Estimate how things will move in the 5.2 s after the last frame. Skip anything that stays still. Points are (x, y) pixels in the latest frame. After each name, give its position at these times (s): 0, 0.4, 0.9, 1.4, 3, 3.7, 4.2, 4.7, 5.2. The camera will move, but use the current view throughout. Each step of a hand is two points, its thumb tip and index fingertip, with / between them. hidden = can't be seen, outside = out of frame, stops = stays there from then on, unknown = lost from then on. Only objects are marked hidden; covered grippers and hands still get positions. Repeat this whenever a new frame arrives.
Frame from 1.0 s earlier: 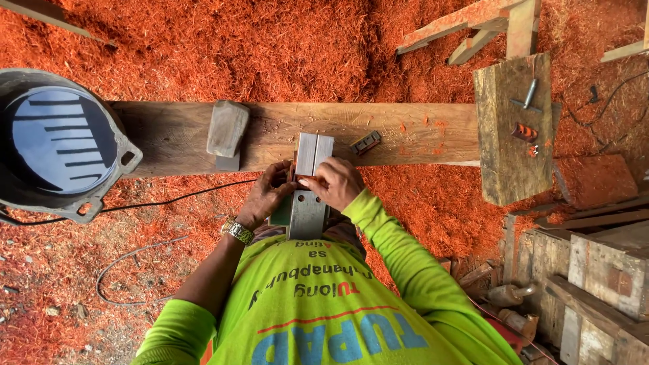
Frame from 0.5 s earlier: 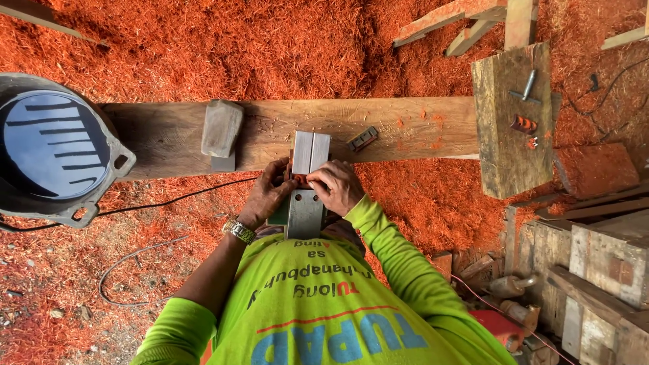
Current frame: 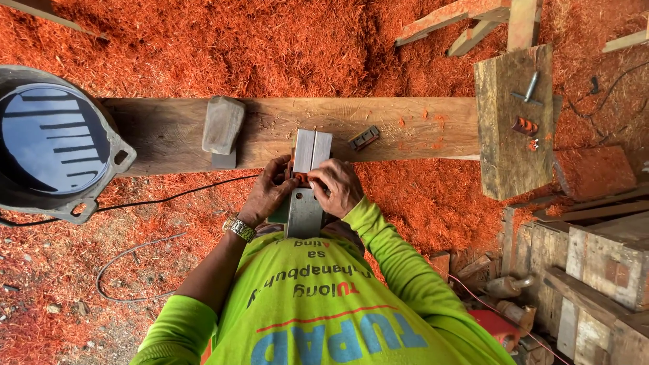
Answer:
electric hand planer with silver sole and green body: (307, 184) (309, 183) (310, 181) (310, 179) (316, 176) (318, 174) (316, 178) (313, 184) (313, 184)
right hand: (312, 181)/(310, 176) (312, 180)/(314, 178) (309, 175)/(319, 178) (312, 174)/(318, 174) (315, 172)/(320, 172) (322, 168)/(324, 170) (315, 177)/(321, 176) stops

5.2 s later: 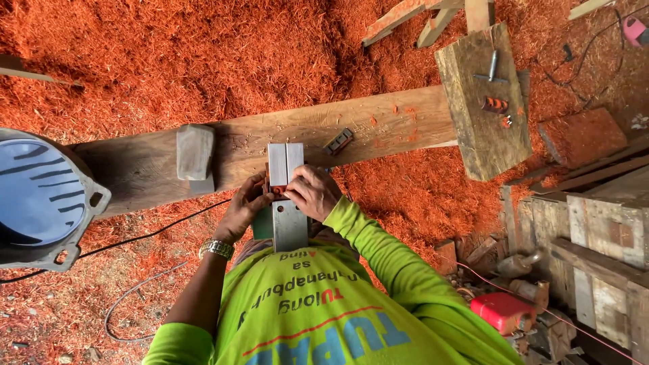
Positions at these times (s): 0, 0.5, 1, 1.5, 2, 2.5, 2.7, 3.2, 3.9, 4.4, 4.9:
right hand: (286, 189)/(292, 190) (288, 189)/(292, 191) (287, 190)/(294, 190) (287, 186)/(292, 189) (287, 184)/(292, 187) (288, 184)/(294, 187) (289, 185)/(295, 186) (293, 187)/(294, 188) (291, 185)/(294, 189) (287, 183)/(294, 187) (304, 183)/(313, 173)

